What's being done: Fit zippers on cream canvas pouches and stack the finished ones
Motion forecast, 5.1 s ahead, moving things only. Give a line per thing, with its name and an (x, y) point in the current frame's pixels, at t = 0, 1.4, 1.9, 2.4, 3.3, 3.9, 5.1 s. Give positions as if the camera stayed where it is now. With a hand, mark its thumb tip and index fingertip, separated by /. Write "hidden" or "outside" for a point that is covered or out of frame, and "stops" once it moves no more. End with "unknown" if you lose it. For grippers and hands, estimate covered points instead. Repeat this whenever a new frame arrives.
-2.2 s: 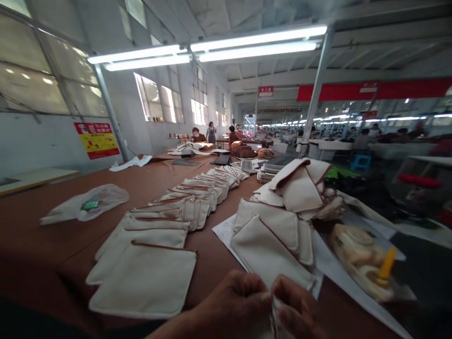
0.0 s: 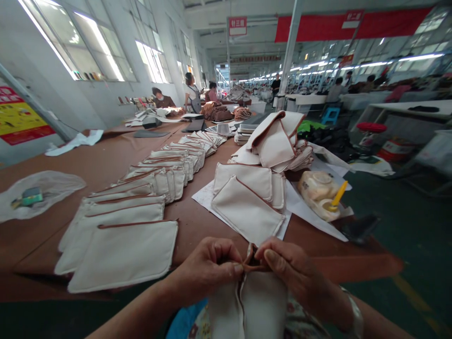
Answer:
cream canvas pouch with brown zipper: (247, 306) (251, 275) (250, 249) (238, 256) (239, 290) (243, 295) (242, 294)
right hand: (266, 257)/(259, 272) (262, 273)/(266, 275) (277, 244)/(273, 255) (269, 251)/(276, 252) (251, 259)/(248, 257) (250, 254)/(252, 265) (259, 242)/(256, 252)

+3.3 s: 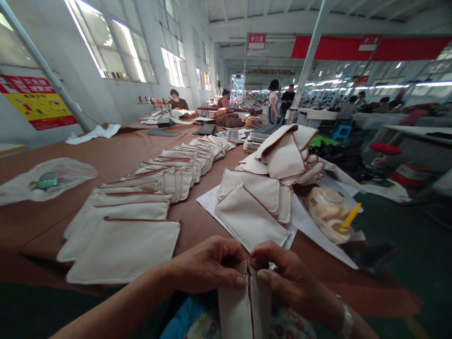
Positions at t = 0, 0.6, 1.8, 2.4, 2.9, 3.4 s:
cream canvas pouch with brown zipper: (245, 306) (251, 311) (258, 309) (264, 316) (261, 317) (260, 335)
left hand: (251, 289)/(244, 279) (254, 285)/(254, 288) (259, 294)/(253, 302) (252, 285)/(250, 291) (249, 281)/(249, 296) (268, 287)/(250, 306)
right hand: (259, 274)/(255, 271) (258, 268)/(258, 280) (269, 257)/(265, 267) (258, 272)/(263, 282) (262, 283)/(259, 285) (271, 311)/(254, 295)

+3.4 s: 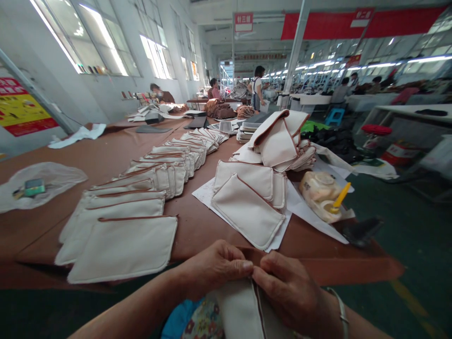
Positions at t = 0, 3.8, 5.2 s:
cream canvas pouch with brown zipper: (247, 311) (277, 123) (277, 123)
cream canvas pouch with brown zipper: (246, 209) (242, 238) (244, 290)
left hand: (258, 268)/(243, 287) (260, 270)/(258, 234) (248, 262)/(245, 262)
right hand: (263, 289)/(247, 277) (257, 290)/(267, 286) (249, 250)/(255, 258)

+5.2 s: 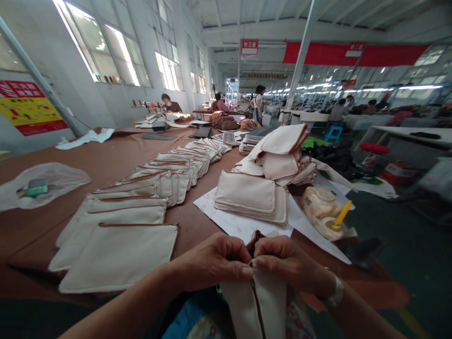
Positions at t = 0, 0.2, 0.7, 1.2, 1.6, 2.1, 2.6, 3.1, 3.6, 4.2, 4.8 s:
cream canvas pouch with brown zipper: (256, 303) (256, 300) (256, 300) (258, 303) (256, 307) (255, 311) (256, 318) (256, 336) (258, 332) (261, 324) (257, 317)
left hand: (256, 275)/(252, 276) (255, 272)/(251, 275) (253, 262)/(248, 275) (241, 265)/(244, 269) (242, 265)/(243, 272) (260, 279)/(248, 279) (259, 287)/(254, 293) (259, 291)/(253, 294) (262, 295)/(250, 298) (265, 292)/(254, 296) (267, 284)/(248, 296)
right hand: (256, 263)/(261, 273) (257, 256)/(264, 271) (249, 268)/(258, 269) (255, 267)/(256, 272) (253, 277)/(256, 281) (254, 276)/(256, 277) (259, 283)/(253, 285) (270, 309)/(254, 293) (271, 293)/(279, 314) (273, 290)/(276, 300) (272, 288)/(271, 294)

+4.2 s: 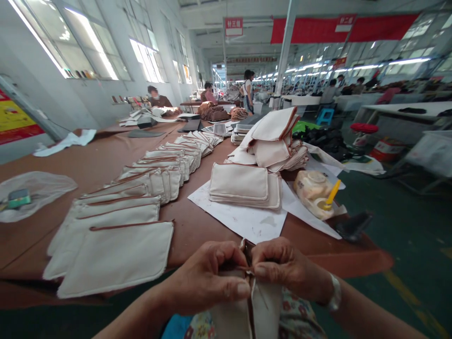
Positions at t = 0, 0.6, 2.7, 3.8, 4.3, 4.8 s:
cream canvas pouch with brown zipper: (249, 307) (245, 301) (220, 253) (239, 286) (246, 287) (244, 285)
left hand: (250, 278)/(243, 281) (253, 270)/(236, 282) (197, 253)/(197, 263) (245, 262)/(238, 267) (237, 256)/(238, 265) (246, 249)/(240, 262)
right hand: (259, 274)/(265, 283) (258, 273)/(260, 278) (239, 256)/(235, 260) (247, 243)/(249, 257) (245, 254)/(250, 258) (247, 255)/(254, 260)

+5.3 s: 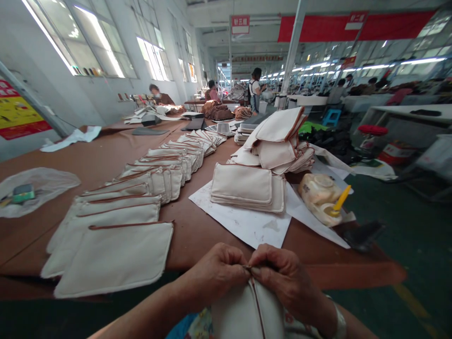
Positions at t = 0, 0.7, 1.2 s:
cream canvas pouch with brown zipper: (249, 309) (253, 315) (252, 320)
left hand: (255, 279)/(244, 285) (259, 281)/(250, 293) (261, 290)/(255, 301)
right hand: (254, 271)/(253, 276) (273, 262)/(265, 279) (277, 293)/(274, 302)

